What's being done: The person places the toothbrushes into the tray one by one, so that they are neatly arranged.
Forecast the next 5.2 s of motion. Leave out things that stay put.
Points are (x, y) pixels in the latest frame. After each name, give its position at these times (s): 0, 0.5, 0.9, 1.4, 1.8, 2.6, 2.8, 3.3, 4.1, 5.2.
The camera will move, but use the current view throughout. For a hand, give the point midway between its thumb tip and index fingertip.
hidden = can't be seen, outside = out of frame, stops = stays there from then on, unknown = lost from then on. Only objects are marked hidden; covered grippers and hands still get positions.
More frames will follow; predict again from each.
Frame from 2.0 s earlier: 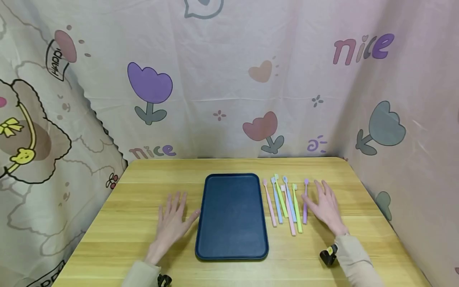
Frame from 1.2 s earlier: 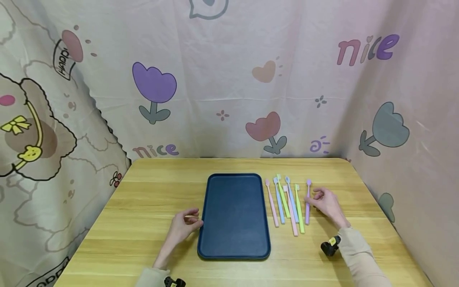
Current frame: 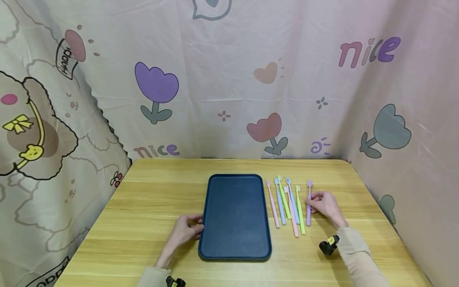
purple toothbrush: (309, 203) (306, 200) (299, 197) (288, 199) (275, 201) (242, 203) (236, 204) (222, 206) (215, 208) (214, 209)
right hand: (305, 203) (302, 198) (296, 196) (283, 197) (269, 197) (237, 203) (230, 204) (217, 205) (209, 209) (208, 215)

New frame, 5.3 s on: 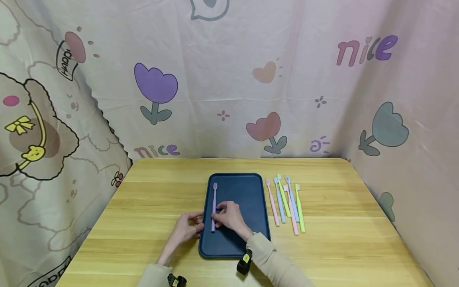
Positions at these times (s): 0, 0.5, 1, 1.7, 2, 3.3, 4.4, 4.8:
right hand: (208, 214) (207, 213) (207, 214) (207, 214) (207, 214) (295, 202) (296, 206) (297, 210)

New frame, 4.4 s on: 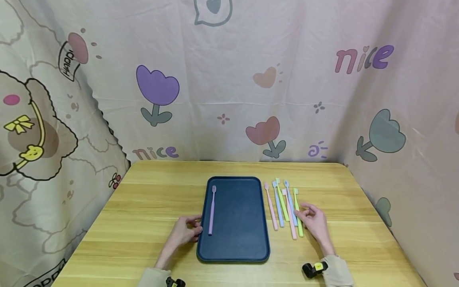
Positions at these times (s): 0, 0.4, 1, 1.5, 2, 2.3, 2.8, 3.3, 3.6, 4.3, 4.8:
lime green toothbrush: (298, 212) (299, 212) (300, 212) (300, 212) (299, 210) (299, 205) (291, 201) (277, 201) (264, 205) (242, 208) (234, 210)
right hand: (295, 210) (295, 213) (295, 215) (297, 215) (297, 213) (296, 208) (287, 205) (270, 208) (258, 213) (233, 213) (226, 217)

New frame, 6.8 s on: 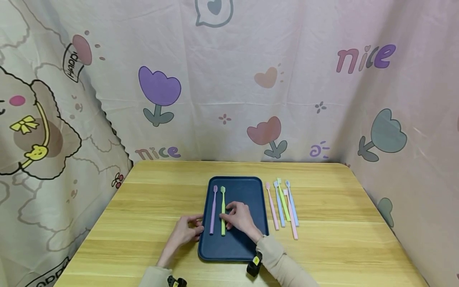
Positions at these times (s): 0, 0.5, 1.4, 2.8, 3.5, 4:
right hand: (217, 214) (216, 216) (214, 215) (213, 215) (224, 216) (250, 214)

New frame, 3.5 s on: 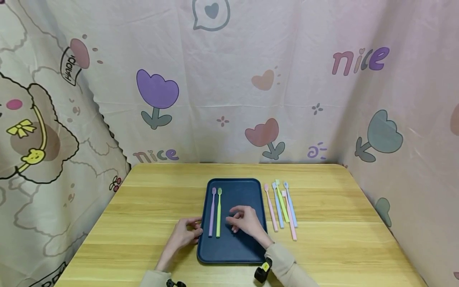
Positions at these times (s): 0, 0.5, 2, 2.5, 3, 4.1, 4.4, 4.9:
light blue toothbrush: (290, 205) (290, 205) (292, 204) (293, 205) (295, 204) (291, 195) (287, 194) (272, 199)
right hand: (223, 218) (249, 215) (291, 212) (291, 214) (293, 213) (289, 206) (283, 204) (267, 211)

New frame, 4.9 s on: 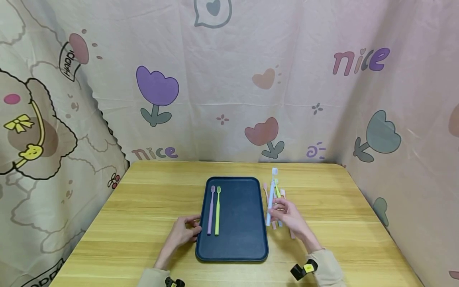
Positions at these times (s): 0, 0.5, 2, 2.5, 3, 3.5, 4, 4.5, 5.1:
light blue toothbrush: (271, 198) (254, 204) (233, 208) (229, 208) (227, 208) (226, 210) stops
right hand: (266, 210) (249, 217) (226, 219) (223, 218) (221, 218) stops

